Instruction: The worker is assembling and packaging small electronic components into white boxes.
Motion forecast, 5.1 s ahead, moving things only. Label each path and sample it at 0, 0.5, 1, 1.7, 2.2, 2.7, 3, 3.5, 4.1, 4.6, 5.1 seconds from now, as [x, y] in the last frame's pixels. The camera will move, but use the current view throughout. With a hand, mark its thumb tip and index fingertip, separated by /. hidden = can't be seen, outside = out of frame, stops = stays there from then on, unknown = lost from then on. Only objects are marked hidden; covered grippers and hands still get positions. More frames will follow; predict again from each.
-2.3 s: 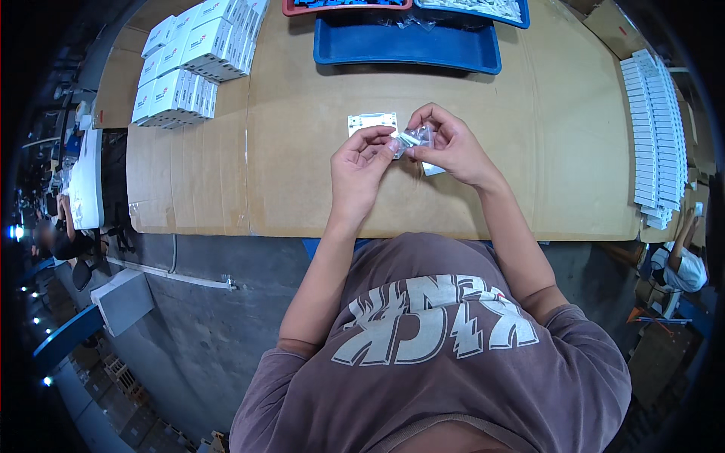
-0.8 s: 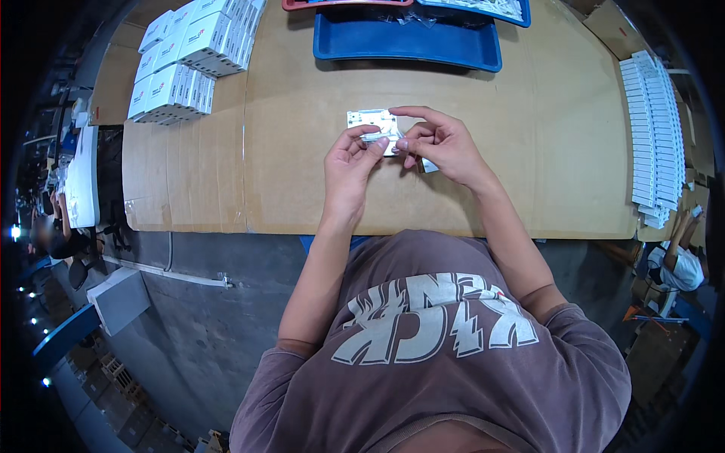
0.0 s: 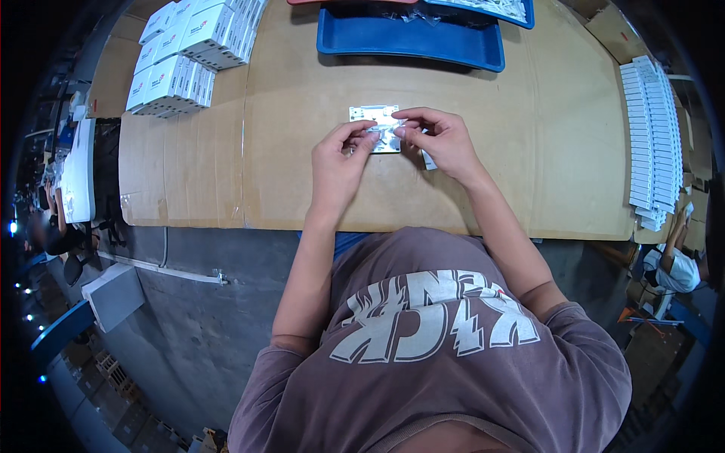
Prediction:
small blue connector: hidden hidden hidden hidden hidden hidden outside outside [427, 49] [367, 126] [366, 125]
left hand: [370, 135]/[373, 127] [365, 136]/[363, 128] [367, 137]/[360, 129] [377, 170]/[373, 149] [387, 164]/[362, 122] [391, 164]/[365, 122] [389, 165]/[365, 125] [386, 165]/[364, 125] [387, 163]/[356, 120] stops
right hand: [400, 133]/[394, 119] [391, 137]/[389, 128] [392, 139]/[389, 136] [404, 149]/[404, 149] outside outside outside outside [431, 58]/[423, 44] [376, 135]/[371, 120] [374, 134]/[370, 121]

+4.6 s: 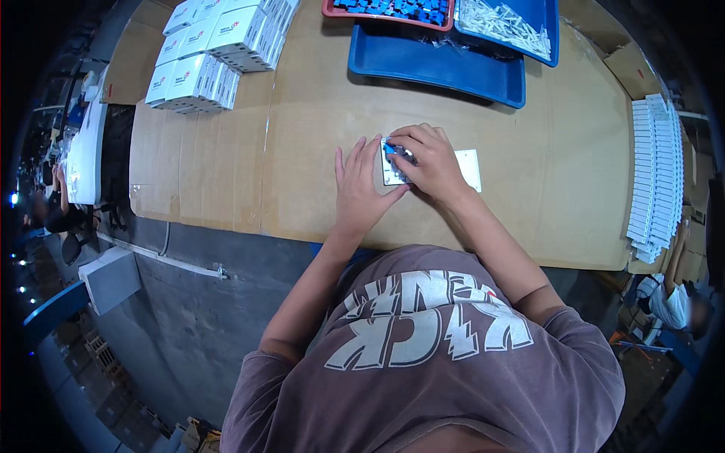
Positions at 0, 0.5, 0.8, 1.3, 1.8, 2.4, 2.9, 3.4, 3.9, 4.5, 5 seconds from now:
small clear bag of screws: [404, 161] [404, 161] [404, 161] [404, 161] [403, 157] [381, 164] [402, 166] [409, 162] [408, 169] stops
white plastic box base: [400, 163] [400, 163] [400, 163] [400, 163] [402, 154] [380, 167] [404, 173] [413, 170] [412, 175] stops
white square lid with logo: [462, 171] [462, 171] [462, 171] [462, 171] [464, 170] [462, 161] [461, 129] [412, 140] [406, 156] stops
small blue connector: [390, 148] [388, 147] [389, 146] [385, 138] [387, 134] [401, 164] [427, 185] [437, 179] [436, 180] [435, 187] [433, 186]
left hand: [405, 187]/[379, 139] [405, 186]/[379, 140] [403, 185]/[380, 140] [399, 183]/[372, 140] [413, 182]/[383, 146] [354, 159]/[360, 134] [366, 149]/[418, 145] [375, 146]/[418, 140] [375, 148]/[417, 140] [386, 150]/[423, 148] [386, 149]/[425, 150]
right hand: [397, 158]/[394, 143] [396, 157]/[392, 144] [393, 162]/[392, 147] [428, 160]/[422, 133] [475, 177]/[474, 170] [452, 180]/[464, 144] [488, 104]/[439, 91] [421, 141]/[397, 129] [410, 158]/[391, 145] [408, 156]/[391, 152] [405, 157]/[391, 155]

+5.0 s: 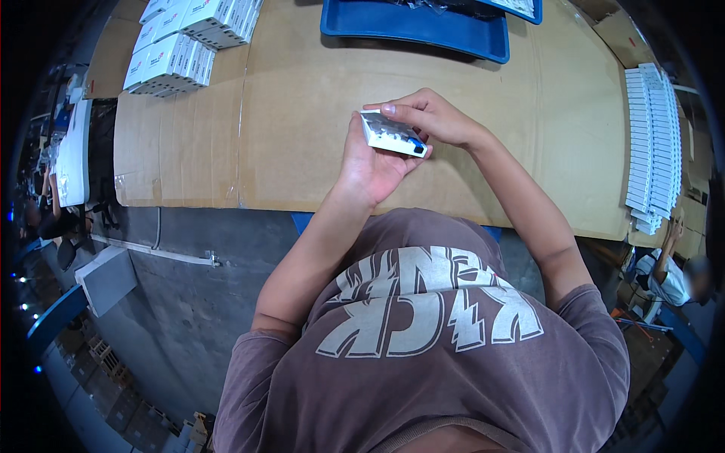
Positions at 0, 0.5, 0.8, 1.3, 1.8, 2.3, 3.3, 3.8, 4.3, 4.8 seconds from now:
white plastic box base: [393, 136] [390, 146] [402, 135] [407, 139] [406, 104] [426, 112] [422, 130] [416, 125] [421, 124] [408, 102]
white square lid with logo: [389, 112] [394, 137] [403, 132] [408, 147] [403, 116] [429, 121] [425, 137] [418, 133] [422, 133] [402, 100]
left hand: [363, 108]/[405, 107] [362, 109]/[398, 107] [391, 118]/[400, 102] [407, 146]/[409, 119] [365, 111]/[370, 89] [411, 139]/[402, 107] [414, 150]/[408, 120] [406, 145]/[397, 120] [369, 116]/[393, 110] [402, 135]/[389, 97]
right hand: [383, 113]/[369, 114] [393, 151]/[374, 119] [419, 98]/[409, 80] [434, 134]/[424, 114] [428, 132]/[430, 102] [438, 126]/[444, 89] [433, 149]/[438, 120] [424, 137]/[425, 110] [428, 143]/[428, 118] [416, 140]/[431, 86]

